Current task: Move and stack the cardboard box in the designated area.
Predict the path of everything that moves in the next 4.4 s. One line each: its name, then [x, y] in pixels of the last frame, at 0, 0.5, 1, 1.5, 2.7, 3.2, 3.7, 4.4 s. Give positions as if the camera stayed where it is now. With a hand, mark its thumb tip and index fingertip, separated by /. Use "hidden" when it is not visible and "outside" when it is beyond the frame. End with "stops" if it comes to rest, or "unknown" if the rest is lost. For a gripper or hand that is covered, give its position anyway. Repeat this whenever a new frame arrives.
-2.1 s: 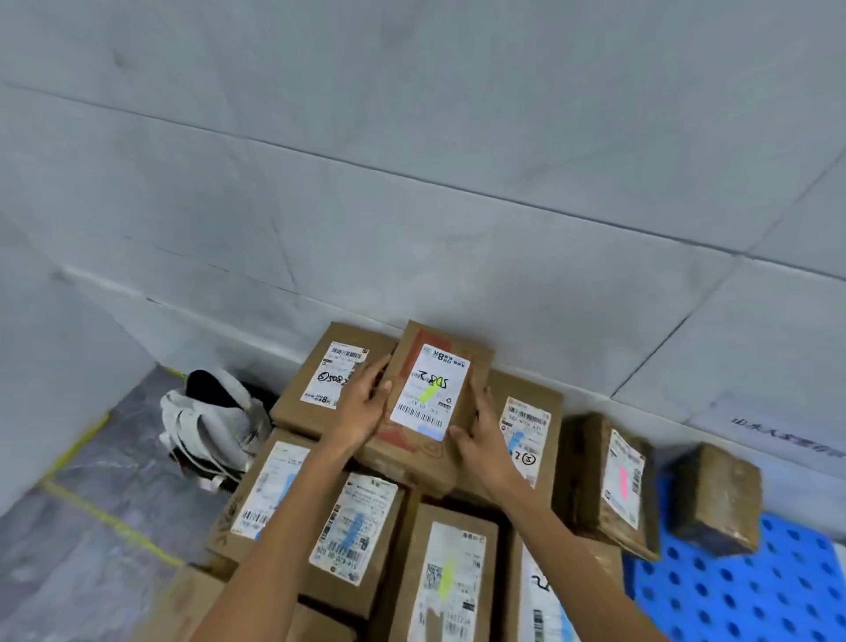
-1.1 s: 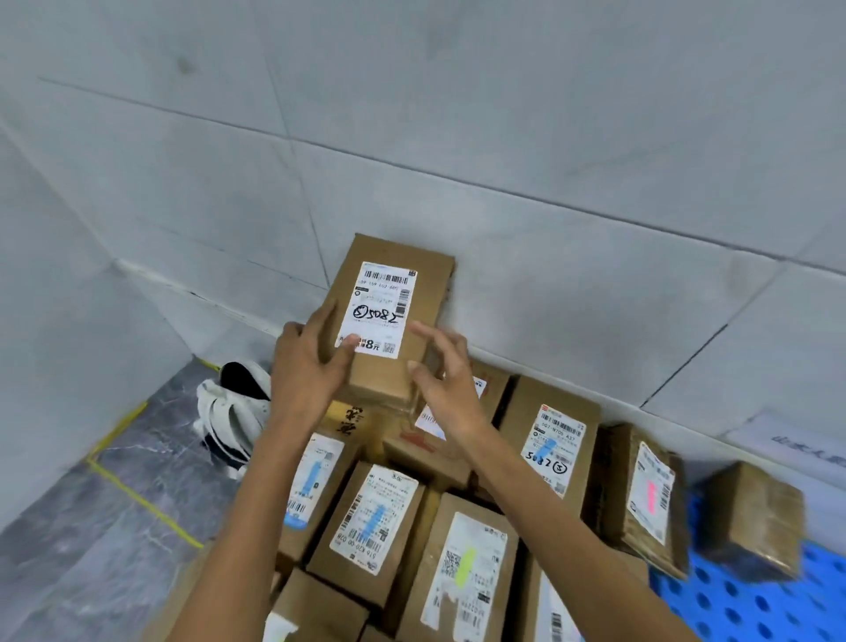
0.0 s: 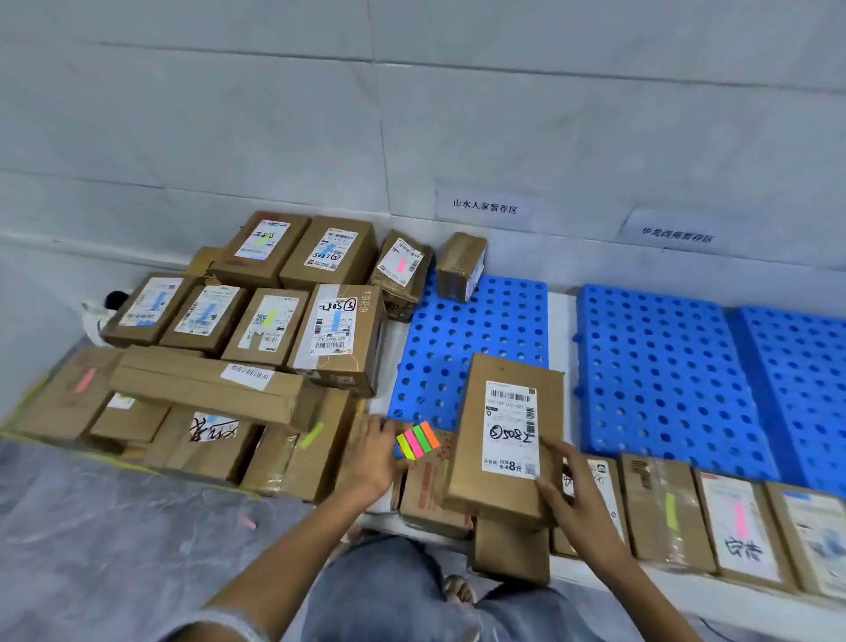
large cardboard box marked 2805: [508, 434] [509, 445] [512, 469] [512, 469] [512, 469] [509, 447] [381, 259] [163, 186]
five-colour sticky flag pad: [415, 442] [438, 380] [491, 404] [494, 413] [490, 403] [576, 404] hidden hidden
left hand: [413, 462]/[401, 426] [420, 373]/[414, 353] [481, 379]/[473, 351] [483, 388]/[474, 363] [477, 386]/[470, 373] [477, 428]/[454, 406] [349, 250]/[339, 230] [143, 181]/[138, 161]
right hand: [535, 478]/[541, 443] [539, 414]/[527, 384] [501, 386]/[493, 361] [502, 398]/[506, 396] [515, 408]/[507, 399] [571, 428]/[578, 416] [415, 300]/[444, 240] [178, 208]/[182, 181]

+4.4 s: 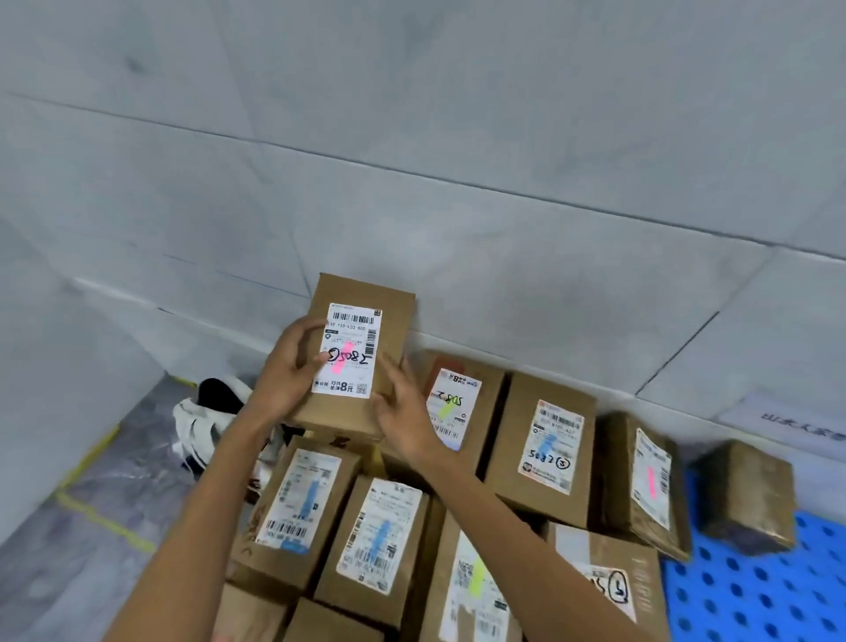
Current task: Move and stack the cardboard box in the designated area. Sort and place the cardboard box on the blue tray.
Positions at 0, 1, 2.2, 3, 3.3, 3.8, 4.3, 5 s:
large cardboard box marked 2805: [352, 353] [355, 384] stops
small taped box with blue tag: [745, 496] [745, 496] [843, 559] [722, 501] [714, 487] stops
dark worn box with pink tag: [642, 483] [642, 483] [642, 483] [642, 483] [643, 479] [687, 460] outside outside
left hand: [332, 352]/[330, 323] [700, 543]/[710, 510] outside [724, 522]/[718, 489] [637, 502]/[609, 453] [682, 476]/[674, 441] outside outside
right hand: [375, 398]/[380, 351] outside/[830, 563] outside [761, 531]/[771, 520] [725, 545]/[710, 533] [728, 543]/[714, 506] outside outside

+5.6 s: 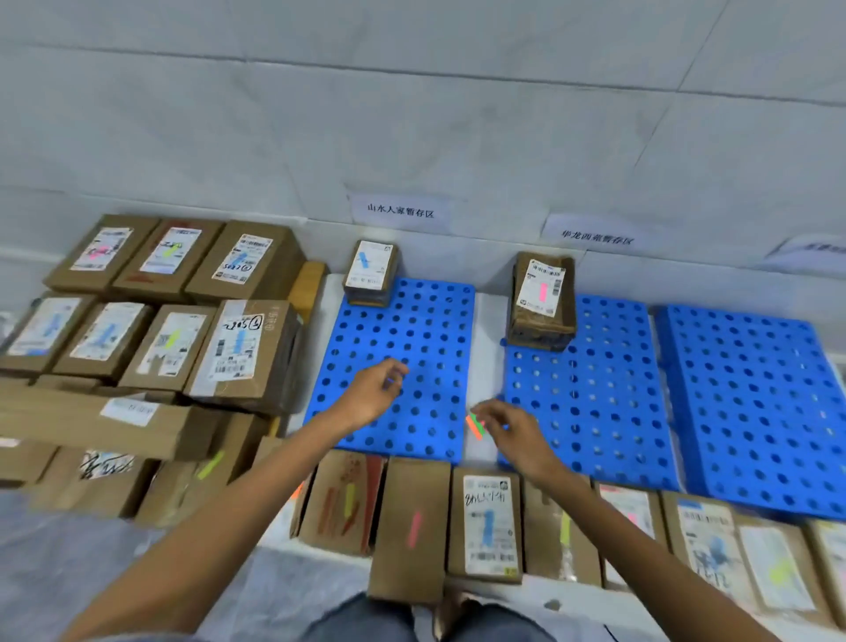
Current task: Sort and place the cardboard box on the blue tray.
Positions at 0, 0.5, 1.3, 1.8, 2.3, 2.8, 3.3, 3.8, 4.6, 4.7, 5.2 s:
green and orange sticky flag pad: [280, 492] [280, 492] [280, 492] [280, 492] [280, 492] [280, 492] [280, 492] [280, 492] [280, 492] [337, 459] [458, 409]
red-printed box with yellow tag: [344, 500] [350, 505] [392, 418] [677, 403] [719, 362] [709, 322] [721, 321] stops
small crumpled box with blue tag: [278, 477] [278, 477] [278, 477] [278, 477] [278, 477] [278, 477] [278, 477] [287, 495] [300, 471] [313, 460] [336, 427]
left hand: [398, 382]/[407, 372] [313, 521]/[320, 513] [335, 456]/[344, 429] [680, 424]/[677, 396] [737, 383]/[741, 353] [693, 324]/[695, 307] [430, 383]/[443, 373] [259, 532]/[257, 500] [268, 497]/[257, 454] [273, 495]/[260, 447] [298, 456]/[287, 428]
right hand: [485, 419]/[472, 415] [365, 546]/[346, 540] [399, 471]/[390, 439] [738, 443]/[735, 413] [780, 402]/[771, 368] [764, 342]/[761, 317] [584, 414]/[562, 409] [307, 557]/[307, 520] [302, 488]/[299, 503] [305, 469]/[317, 484] [451, 421]/[452, 429]

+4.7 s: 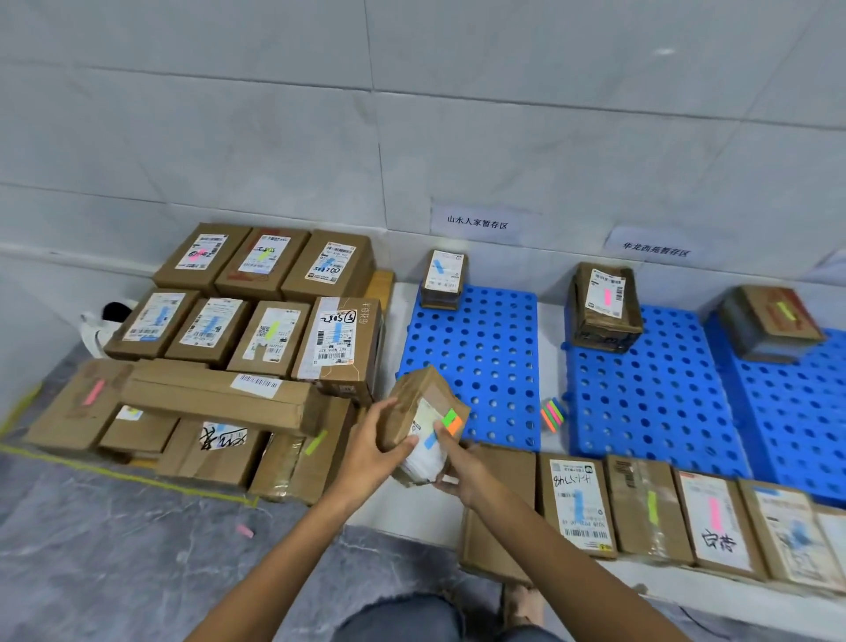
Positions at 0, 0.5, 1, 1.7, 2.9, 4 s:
green and orange sticky flag pad: [451, 422] [548, 387] [554, 396] [560, 406] stops
small crumpled box with blue tag: [423, 426] [443, 398] [502, 349] [486, 284] stops
plain long box with pink tag: [500, 510] [500, 510] [500, 510] [500, 510] [532, 422] [665, 316]
left hand: [419, 439]/[400, 400] [429, 412]/[413, 390] [493, 341]/[477, 333] [458, 314]/[453, 302] [520, 442]/[516, 393] [653, 360]/[654, 352]
right hand: [432, 425]/[435, 443] [555, 389]/[550, 401] [525, 356]/[532, 338] [506, 293]/[504, 274] [565, 465]/[567, 431] [687, 342]/[689, 317]

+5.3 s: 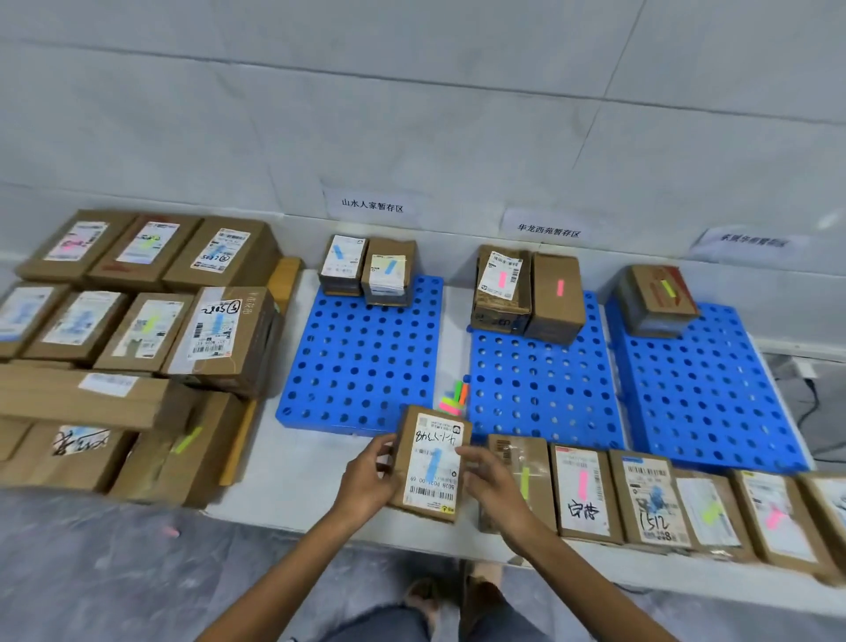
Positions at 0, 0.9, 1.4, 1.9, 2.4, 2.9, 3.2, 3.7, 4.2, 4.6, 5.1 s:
box with handwritten label and blue tag: [432, 463] [336, 330] [332, 310] [319, 308] stops
clear-taped box with yellow tag: [522, 482] [522, 482] [522, 482] [522, 482] [507, 484] [545, 404] [645, 382] [666, 351] [675, 353] stops
left hand: [407, 470]/[401, 438] [323, 352]/[317, 322] [307, 317]/[303, 292] [367, 329]/[377, 311] [506, 488]/[491, 451] [531, 401]/[541, 383] [638, 375]/[647, 356] [680, 368]/[665, 342] [628, 359]/[626, 342] [595, 501]/[574, 447] [562, 489]/[556, 454]
right hand: [464, 476]/[454, 459] [367, 350]/[356, 317] [346, 322]/[346, 293] [478, 362]/[462, 356] [527, 485]/[520, 466] [581, 410]/[579, 392] [696, 395]/[690, 375] [711, 371]/[705, 345] [716, 389]/[699, 381] [620, 493]/[605, 471] [589, 503]/[581, 471]

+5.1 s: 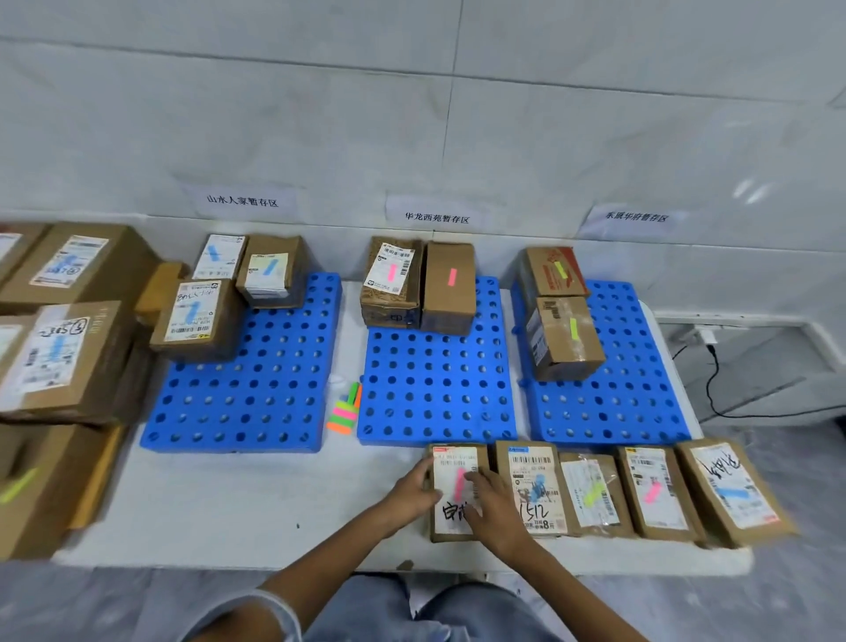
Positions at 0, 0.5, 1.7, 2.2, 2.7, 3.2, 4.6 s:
box with handwritten characters and pink tag: [457, 491] [442, 472] [504, 273] stops
box marked 1512 with blue tag: [533, 488] [533, 488] [533, 488] [533, 488] [520, 486] [313, 371] [257, 323]
left hand: [440, 493]/[440, 455] [415, 466]/[420, 443] [429, 327]/[442, 284] [444, 330]/[450, 305] [510, 484]/[511, 451] [293, 385]/[291, 366] [490, 417]/[506, 401]
right hand: [466, 503]/[463, 471] [476, 483]/[466, 457] [526, 311]/[515, 280] [541, 346]/[528, 340] [548, 490]/[548, 457] [334, 413]/[328, 378] [604, 454]/[592, 451]

